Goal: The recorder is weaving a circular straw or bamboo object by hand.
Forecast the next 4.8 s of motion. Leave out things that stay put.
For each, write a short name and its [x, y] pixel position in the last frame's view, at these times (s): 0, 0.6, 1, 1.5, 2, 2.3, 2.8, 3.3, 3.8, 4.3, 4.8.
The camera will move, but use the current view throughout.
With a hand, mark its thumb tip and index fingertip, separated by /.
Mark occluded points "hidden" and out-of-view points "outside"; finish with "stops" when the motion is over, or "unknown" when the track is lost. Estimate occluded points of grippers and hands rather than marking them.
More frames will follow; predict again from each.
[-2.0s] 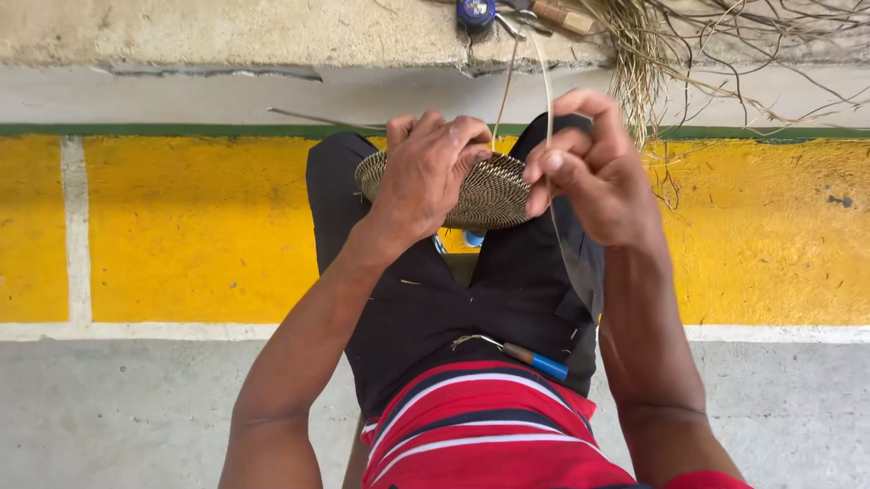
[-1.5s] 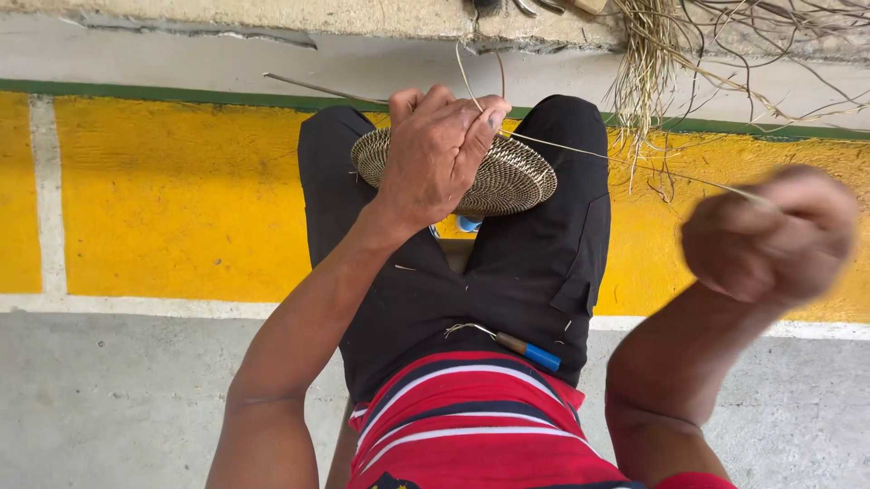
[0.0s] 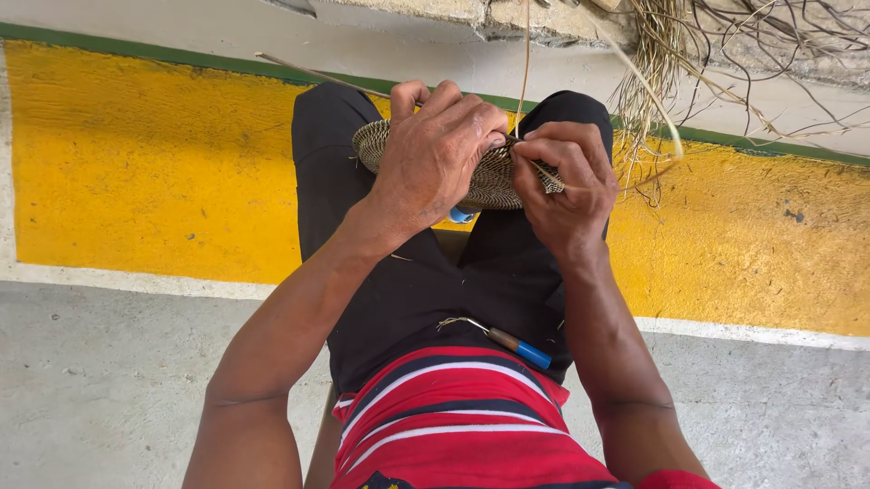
round woven straw disc: [457, 167] [466, 186] [462, 189] [461, 190] [457, 187] [454, 186] [454, 190] [458, 187] [475, 192] [483, 192] [485, 193]
thin straw weaving strand: [632, 71] [559, 325] [478, 367] [474, 383] [479, 384] [526, 294] [469, 344] [549, 137] [577, 220] [546, 313] [528, 244]
left hand: [504, 138]/[500, 126] [491, 193]/[487, 178] [481, 211]/[487, 192] [483, 224]/[484, 203] [488, 218]/[484, 200] [488, 214]/[486, 199] [485, 214]/[486, 195] [482, 180]/[508, 165] [500, 192]/[506, 178] [482, 196]/[522, 179] [484, 189]/[524, 173]
right hand: [517, 153]/[526, 146] [521, 153]/[516, 144] [509, 198]/[497, 186] [509, 212]/[494, 200] [506, 214]/[496, 200] [559, 58]/[552, 57] [507, 190]/[497, 178] [544, 138]/[542, 121] [559, 146]/[565, 149] [503, 138]/[507, 154] [523, 137]/[503, 131]

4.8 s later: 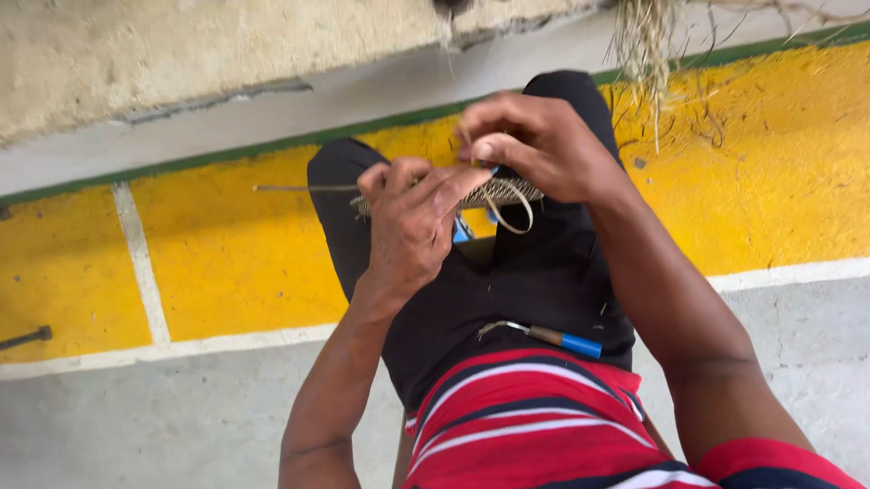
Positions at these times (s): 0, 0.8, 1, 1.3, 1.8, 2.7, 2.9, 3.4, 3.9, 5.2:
round woven straw disc: [459, 196] [459, 186] [456, 186] [444, 183] [434, 187] [434, 188] [437, 186] [441, 192] [451, 185] [452, 190]
thin straw weaving strand: [521, 228] [475, 118] [458, 77] [458, 68] [634, 205] [491, 112] [483, 122] [502, 327] [521, 263] hidden
left hand: [460, 191]/[487, 166] [459, 172]/[462, 154] [459, 164]/[457, 152] [451, 187]/[453, 148] [447, 158]/[453, 140] [448, 176]/[437, 160] [448, 177]/[445, 149] [445, 189]/[460, 152] [449, 193]/[476, 162] [450, 167]/[454, 151]

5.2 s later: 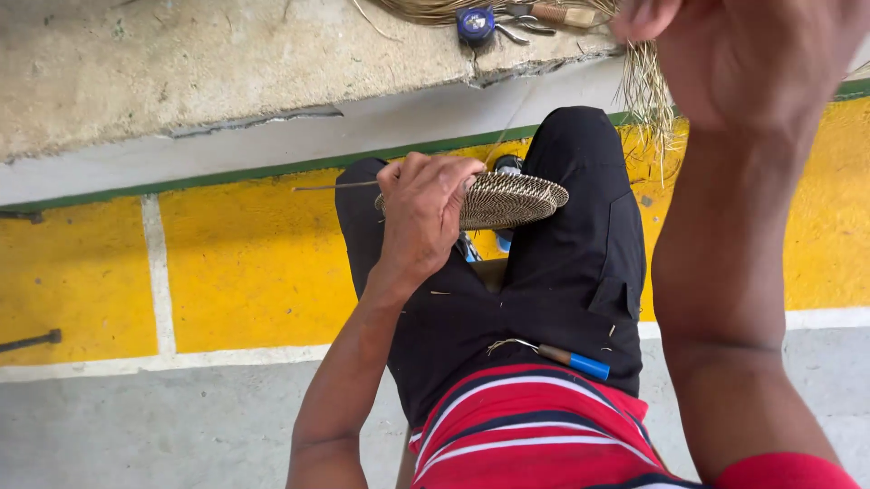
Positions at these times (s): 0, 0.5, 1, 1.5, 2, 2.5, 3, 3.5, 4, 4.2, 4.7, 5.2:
round woven straw disc: [473, 201] [464, 203] [456, 203] [454, 203] [453, 205] [461, 211] [461, 218] [460, 219] [455, 214] [465, 218] [457, 220] [464, 216]
thin straw weaving strand: hidden [452, 120] [445, 117] [553, 103] [567, 145] [558, 330] [592, 294] [497, 288] [506, 228] [518, 236] [503, 234] [504, 211]
left hand: [473, 180]/[478, 166] [474, 194]/[476, 178] [464, 187]/[474, 179] [462, 191]/[475, 167] [461, 191]/[472, 163] [459, 210]/[476, 179] [456, 215]/[479, 184] [451, 219]/[474, 191] [472, 215]/[490, 170] [454, 240]/[453, 220] [467, 238]/[446, 219] [489, 217]/[455, 211]

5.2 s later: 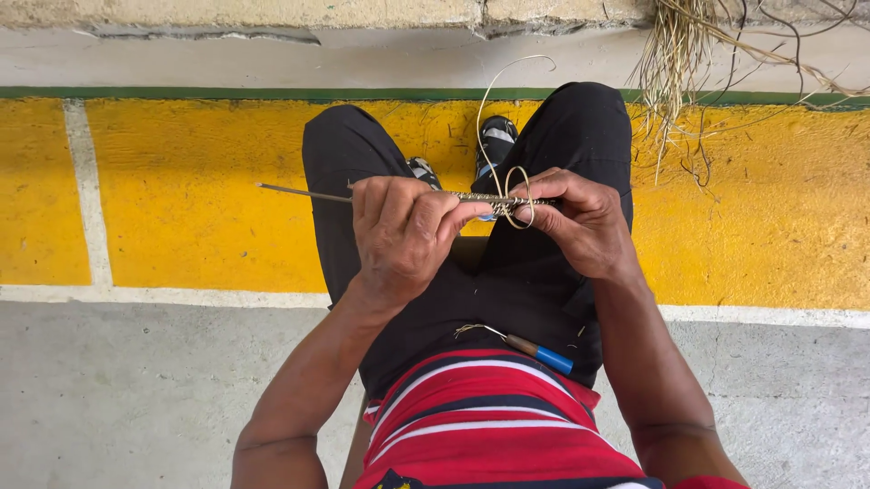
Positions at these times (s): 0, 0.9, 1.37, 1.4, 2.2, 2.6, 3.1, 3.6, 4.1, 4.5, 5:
round woven straw disc: [459, 202] [452, 194] [454, 190] [454, 189] [451, 190] [448, 184] [445, 194] [442, 192] [446, 187] [447, 186] [452, 200]
thin straw weaving strand: [506, 204] [532, 180] [527, 242] [522, 242] [522, 171] [566, 99] [525, 91] [613, 226] [677, 78] [648, 166] [564, 321]
left hand: [490, 211]/[454, 202] [483, 195]/[487, 184] [477, 186]/[523, 166] [476, 185]/[522, 167] [482, 175]/[522, 165] [478, 162]/[504, 141] [504, 189]/[500, 151] [495, 165]/[491, 151] [471, 164]/[497, 142] [473, 169]/[502, 132] [469, 200]/[512, 175]
right hand: [522, 215]/[519, 199] [530, 159]/[527, 158] [522, 154]/[505, 149] [520, 147]/[509, 145] [540, 25]/[535, 48] outside [526, 180]/[516, 180] [719, 279]/[693, 274] [520, 189]/[529, 188] [512, 176]/[512, 169] [507, 149]/[499, 146]

